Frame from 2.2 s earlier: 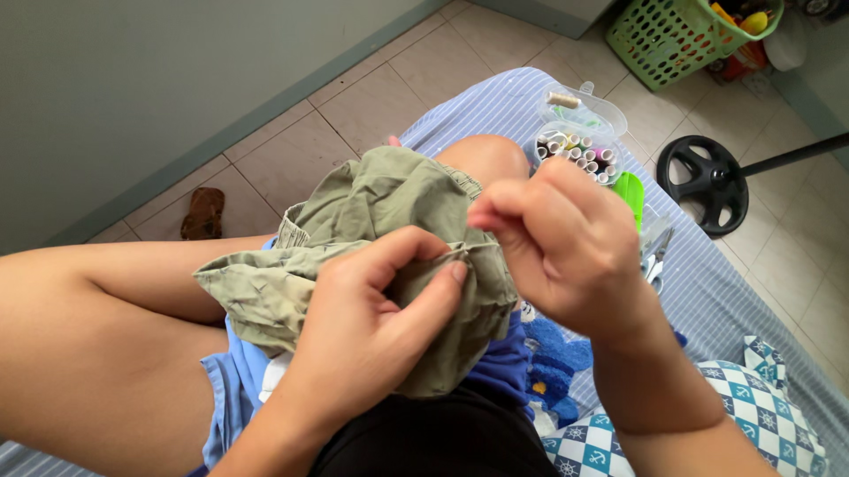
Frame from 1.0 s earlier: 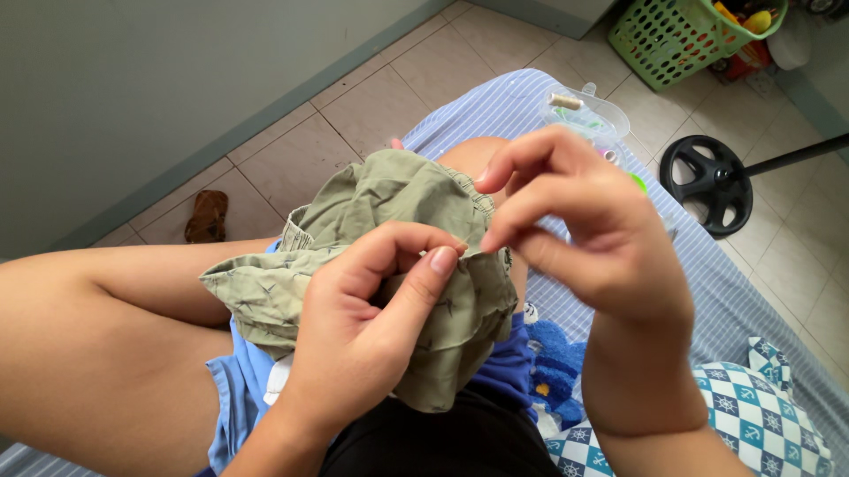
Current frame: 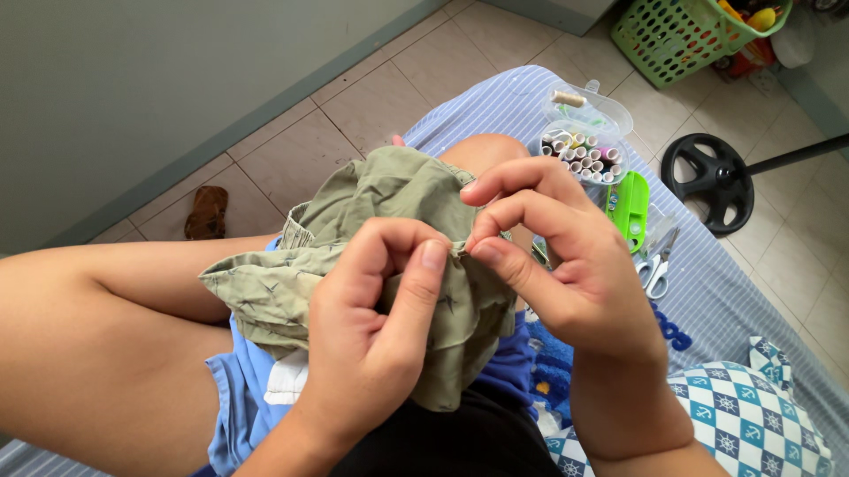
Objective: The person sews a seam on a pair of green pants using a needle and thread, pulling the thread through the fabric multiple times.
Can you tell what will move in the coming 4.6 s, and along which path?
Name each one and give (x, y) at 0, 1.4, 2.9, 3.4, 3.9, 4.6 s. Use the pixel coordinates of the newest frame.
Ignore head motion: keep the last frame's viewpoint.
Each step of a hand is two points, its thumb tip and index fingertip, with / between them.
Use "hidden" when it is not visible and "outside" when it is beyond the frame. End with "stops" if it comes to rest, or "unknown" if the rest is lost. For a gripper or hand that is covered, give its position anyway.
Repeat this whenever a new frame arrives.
sewing needle with thread: (462, 250) (423, 250) hidden (641, 80) (578, 153) (471, 279)
left hand: (439, 256)/(442, 254) (396, 244)/(413, 251) (444, 272)/(434, 243) (410, 249)/(409, 254) (427, 263)/(444, 261) (432, 298)/(435, 292)
right hand: (476, 250)/(482, 244) (461, 279)/(470, 216) (541, 159)/(520, 165) (636, 98)/(620, 89) (719, 176)/(701, 163) (496, 290)/(499, 283)

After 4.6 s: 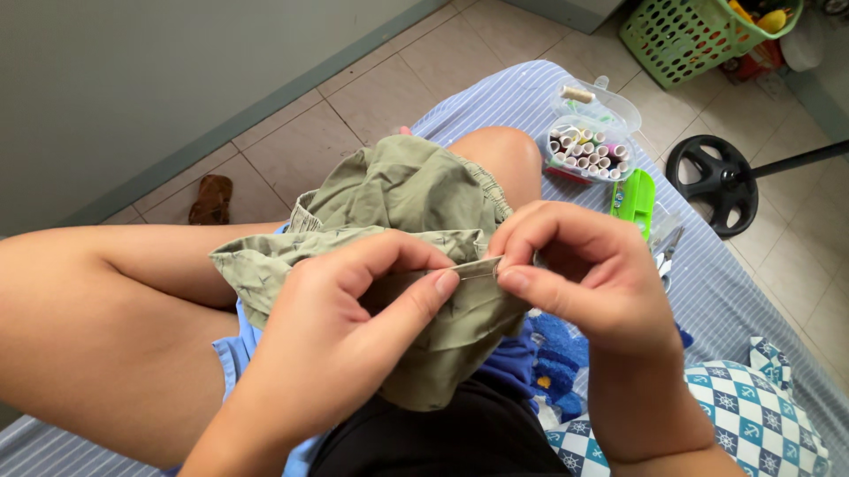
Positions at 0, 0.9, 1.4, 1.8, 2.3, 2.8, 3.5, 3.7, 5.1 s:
green pants: (405, 252) (401, 241) (405, 248) (404, 244) (406, 242) (402, 242) (400, 241) (401, 240) (393, 234)
sewing needle with thread: (486, 270) (486, 253) (474, 263) (476, 268) (481, 273) (471, 263) (467, 267) (467, 267) hidden
left hand: (446, 288)/(449, 283) (453, 284)/(439, 273) (462, 292)/(455, 285) (441, 290)/(433, 281) (449, 289)/(454, 280) (446, 276)/(453, 271) (442, 295)/(435, 293) (439, 300)/(434, 298) (452, 249)/(443, 236)
right hand: (510, 283)/(513, 275) (508, 272)/(514, 264) (489, 268)/(500, 259) (498, 263)/(505, 257) (499, 259)/(496, 257) (486, 264)/(488, 251) (497, 266)/(485, 260) (496, 261)/(485, 258) (462, 235)/(450, 221)

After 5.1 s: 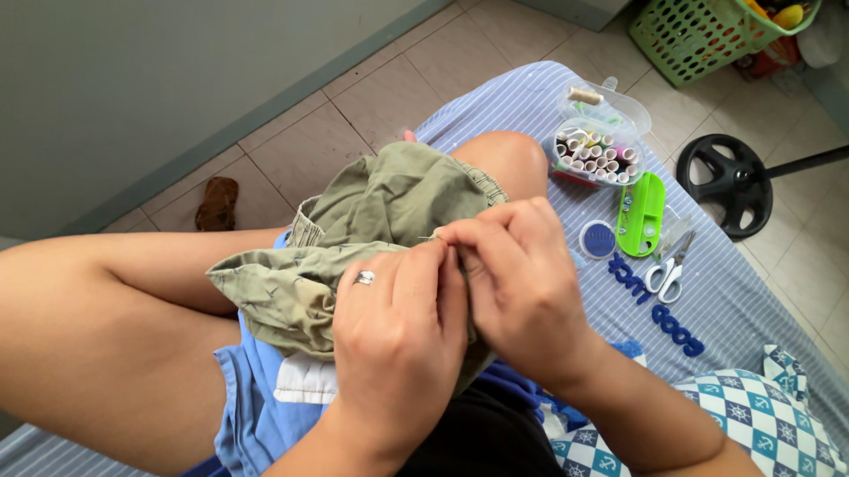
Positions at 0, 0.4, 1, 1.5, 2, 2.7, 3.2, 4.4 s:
green pants: (391, 244) (400, 244) (406, 246) (399, 246) (398, 246) (394, 253) (403, 258) (402, 260)
sewing needle with thread: hidden (453, 251) (458, 272) (455, 280) (439, 264) (448, 257) hidden (455, 238)
left hand: (451, 258)/(442, 246) (430, 269)/(415, 259) (430, 291)/(431, 286) (440, 297)/(437, 295) (440, 270)/(438, 276) (447, 268)/(446, 271) (452, 245)/(448, 252) (453, 244)/(446, 250)
right hand: (462, 243)/(449, 230) (485, 251)/(474, 243) (489, 262)/(480, 262) (471, 284)/(466, 285) (470, 258)/(473, 237) (450, 268)/(461, 259) (467, 237)/(476, 236) (475, 241)/(479, 220)

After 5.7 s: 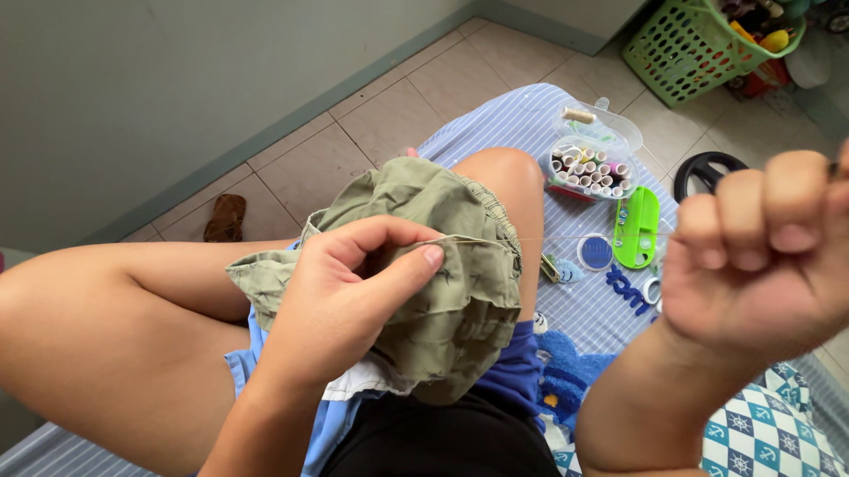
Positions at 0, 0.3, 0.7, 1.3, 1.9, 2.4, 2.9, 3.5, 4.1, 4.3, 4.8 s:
green pants: (411, 265) (413, 266) (411, 266) (402, 254) (400, 247) (399, 251) (396, 247) stops
sewing needle with thread: (833, 170) (735, 194) (633, 219) (474, 259) (472, 262) (466, 264) (475, 275) (463, 264) (454, 260) (451, 259) (443, 255)
left hand: (434, 255)/(444, 248) (429, 250)/(441, 247) (433, 249)/(452, 240) (429, 279)/(416, 276) (441, 285)/(427, 274) (453, 286)/(443, 279) (445, 283)/(437, 280) (441, 287)/(439, 286) (451, 284)/(438, 274) (451, 273)/(444, 257) (451, 291)/(438, 274)
right hand: (848, 201)/(821, 203) (845, 225)/(818, 275) (693, 241)/(688, 227) (502, 281)/(504, 268) (493, 270)/(500, 259) (481, 261)/(492, 255) (495, 269)/(492, 268) (489, 266)/(487, 258) (475, 256)/(481, 248) (466, 250)/(463, 243) (474, 267)/(465, 253)

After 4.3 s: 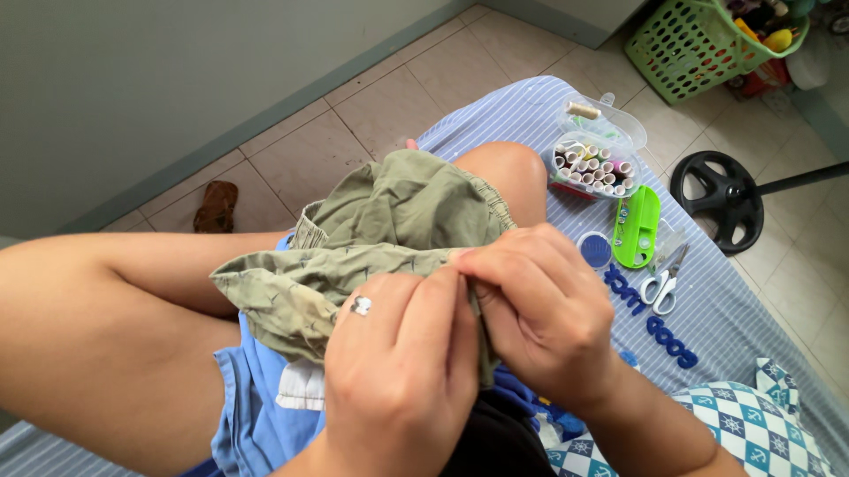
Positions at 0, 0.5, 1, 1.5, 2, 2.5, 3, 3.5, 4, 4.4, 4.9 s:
green pants: (394, 252) (397, 258) (394, 258) (391, 262) (392, 258) (401, 259) (402, 268) (400, 262) (394, 258) stops
sewing needle with thread: (459, 269) (451, 265) (443, 260) (461, 268) hidden hidden hidden (502, 313) (465, 286) (462, 281) (441, 284)
left hand: (461, 286)/(455, 271) (460, 305)/(449, 289) (444, 282)/(429, 269) (452, 292)/(439, 281) (462, 298)/(454, 276) (402, 284)/(391, 281) (405, 267)/(416, 278) (433, 281)/(444, 290) (436, 308)/(427, 303) (444, 312)/(435, 302) (445, 307)/(437, 287)
right hand: (475, 260)/(473, 253) (483, 278)/(475, 264) (463, 265)/(466, 243) (477, 277)/(481, 250) (467, 265)/(463, 257) (498, 250)/(497, 249) (664, 193)/(649, 193) (532, 292)/(532, 292) (488, 294)/(497, 278) (481, 288)/(494, 274) (460, 282)/(467, 269)

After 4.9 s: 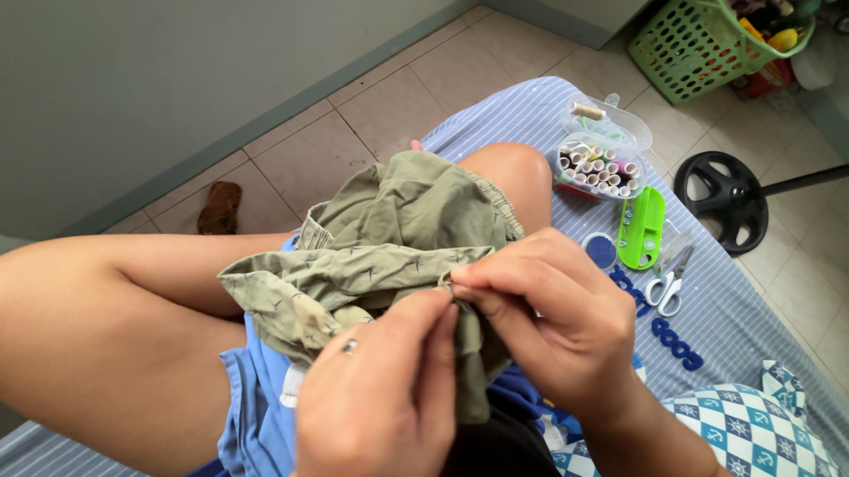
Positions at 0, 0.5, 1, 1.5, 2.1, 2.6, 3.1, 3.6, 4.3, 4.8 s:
green pants: (401, 257) (419, 269) (421, 269) (445, 282) (429, 266) (421, 255) (423, 253) (412, 257) (409, 251) (395, 253)
sewing needle with thread: (448, 282) hidden hidden hidden (507, 289) (501, 276) (499, 285) (505, 307) (483, 273) (475, 263)
left hand: (454, 305)/(446, 285) (418, 258)/(424, 265) (392, 189)/(402, 197) (463, 214)/(472, 217) (473, 296)/(461, 297) (490, 307)/(479, 295) (471, 299)/(460, 284) (478, 311)/(482, 313) (464, 284)/(464, 290) (459, 265)/(458, 276)
right hand: (468, 281)/(475, 267) (675, 253)/(654, 259) (710, 216)/(697, 214) (706, 233)/(687, 239) (534, 304)/(537, 289) (513, 283)/(523, 272) (522, 281)/(527, 274) (521, 302)/(523, 297) (495, 289)/(497, 277) (491, 267)/(511, 249)

